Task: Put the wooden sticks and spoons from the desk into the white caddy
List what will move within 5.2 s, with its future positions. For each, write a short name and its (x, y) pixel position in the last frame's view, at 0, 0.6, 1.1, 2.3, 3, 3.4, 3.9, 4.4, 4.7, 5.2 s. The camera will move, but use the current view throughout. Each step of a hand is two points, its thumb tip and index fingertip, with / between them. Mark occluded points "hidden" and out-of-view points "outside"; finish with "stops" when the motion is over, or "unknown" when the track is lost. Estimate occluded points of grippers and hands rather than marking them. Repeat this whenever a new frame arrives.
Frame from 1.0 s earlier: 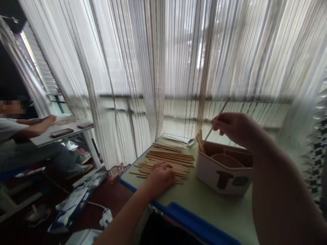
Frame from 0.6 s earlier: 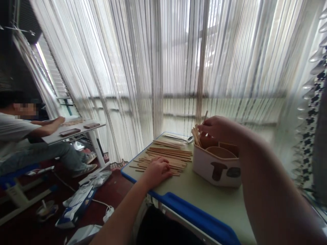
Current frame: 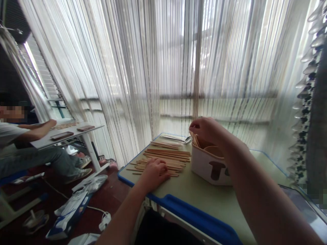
wooden stick: hidden hidden hidden hidden (169, 180) (171, 177) (174, 174) (174, 172) (179, 172) (187, 170)
right hand: (191, 129)/(190, 130) (190, 131)/(190, 133) (186, 129)/(187, 125) (192, 171)/(191, 173) (179, 182)/(179, 182) (183, 177)/(183, 178) (185, 176)/(186, 172) (188, 172)/(187, 171) (194, 172)/(196, 166) (190, 173)/(192, 169)

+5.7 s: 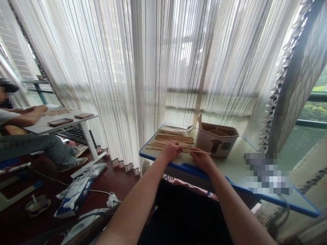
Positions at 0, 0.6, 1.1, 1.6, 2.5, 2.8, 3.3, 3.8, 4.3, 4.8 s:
wooden stick: (197, 152) (206, 146) (207, 145) (226, 113) (203, 125) hidden hidden hidden hidden hidden
wooden stick: hidden hidden hidden hidden hidden hidden (181, 150) (183, 151) (189, 148) (191, 147)
right hand: (191, 152)/(188, 150) (198, 147)/(196, 147) (200, 145)/(199, 147) (221, 115)/(222, 118) (203, 126)/(206, 127) (196, 134)/(196, 132) (188, 153)/(187, 152) (191, 153)/(190, 153) (200, 148)/(199, 148) (200, 148)/(200, 148)

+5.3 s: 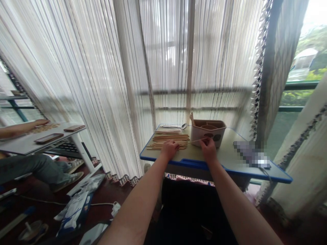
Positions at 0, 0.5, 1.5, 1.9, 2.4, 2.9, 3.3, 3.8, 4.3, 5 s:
wooden stick: (198, 140) (200, 142) (197, 118) hidden hidden hidden hidden hidden hidden hidden
wooden stick: hidden hidden hidden hidden hidden (173, 145) (173, 147) (186, 143) (189, 141) (208, 105)
left hand: (180, 147)/(178, 148) (182, 146)/(181, 148) (186, 142)/(184, 140) (184, 143)/(183, 141) (177, 148)/(177, 143) (170, 148)/(170, 150) (169, 149)/(169, 150) (170, 148)/(168, 150) (171, 147)/(169, 149) (185, 135)/(182, 130)
right hand: (201, 140)/(203, 138) (191, 143)/(189, 145) (194, 123)/(196, 125) (192, 122)/(193, 123) (189, 144)/(188, 143) (178, 150)/(177, 151) (180, 148)/(180, 150) (200, 138)/(200, 139) (184, 142)/(183, 142) (206, 106)/(205, 109)

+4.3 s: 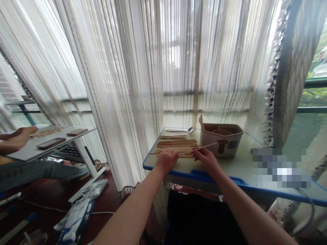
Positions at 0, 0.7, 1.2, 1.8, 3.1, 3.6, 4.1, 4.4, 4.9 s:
wooden stick: (200, 148) (225, 107) (211, 118) hidden hidden hidden hidden hidden hidden
wooden stick: hidden hidden hidden hidden (189, 154) (198, 150) (204, 147) (205, 150) (209, 148)
left hand: (179, 155)/(177, 157) (195, 141)/(192, 135) (199, 148)/(202, 141) (196, 147)/(201, 143) (184, 158)/(184, 157) (184, 151)/(183, 153) (185, 151)/(185, 152) (188, 152)/(186, 153) (192, 156)/(192, 156)
right hand: (195, 150)/(193, 150) (222, 108)/(220, 112) (208, 121)/(212, 126) (203, 126)/(205, 129) (196, 158)/(196, 158) (210, 147)/(208, 148) (213, 147)/(212, 145) (210, 148)/(208, 149) (207, 148)/(203, 150)

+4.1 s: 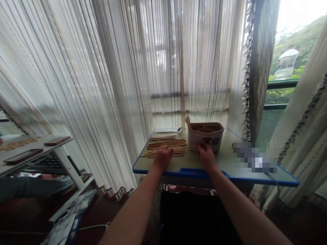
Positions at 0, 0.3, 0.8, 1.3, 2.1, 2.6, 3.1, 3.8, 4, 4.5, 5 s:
wooden stick: (190, 146) (191, 149) (194, 147) (212, 118) (194, 127) hidden hidden hidden hidden hidden hidden
wooden stick: hidden hidden hidden hidden hidden hidden hidden (185, 150) (188, 150) (203, 146) (208, 148)
left hand: (173, 151)/(173, 152) (175, 152)/(174, 153) (179, 156)/(179, 156) (183, 142)/(183, 136) (190, 147)/(189, 141) (182, 147)/(185, 143) (176, 151)/(179, 152) (189, 150)/(190, 151) (190, 150)/(190, 151) (188, 150)/(187, 150) (191, 151)/(190, 152)
right hand: (198, 145)/(198, 143) (194, 146)/(194, 148) (193, 147)/(190, 149) (209, 119)/(206, 121) (194, 124)/(197, 129) (200, 139)/(198, 137) (196, 152)/(198, 157) (196, 153)/(195, 149) (197, 151)/(195, 151) (220, 143)/(216, 147) (202, 146)/(203, 150)

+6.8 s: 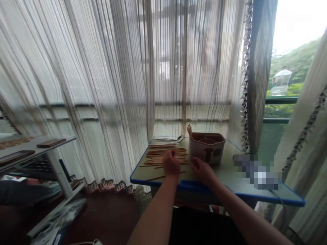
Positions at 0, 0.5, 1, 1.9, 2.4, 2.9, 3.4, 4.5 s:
wooden stick: (165, 176) (174, 171) (206, 162) (215, 140) (203, 128) (199, 131) (195, 136) hidden
left hand: (173, 156)/(176, 153) (175, 155)/(179, 155) (192, 165)/(192, 166) (191, 164)/(189, 159) (189, 163)/(188, 159) stops
right hand: (192, 166)/(190, 162) (193, 164)/(192, 164) (222, 156)/(220, 156) (211, 140)/(208, 144) (198, 130)/(199, 133) (197, 132)/(198, 132) (193, 132)/(195, 131) (195, 135)/(192, 130)

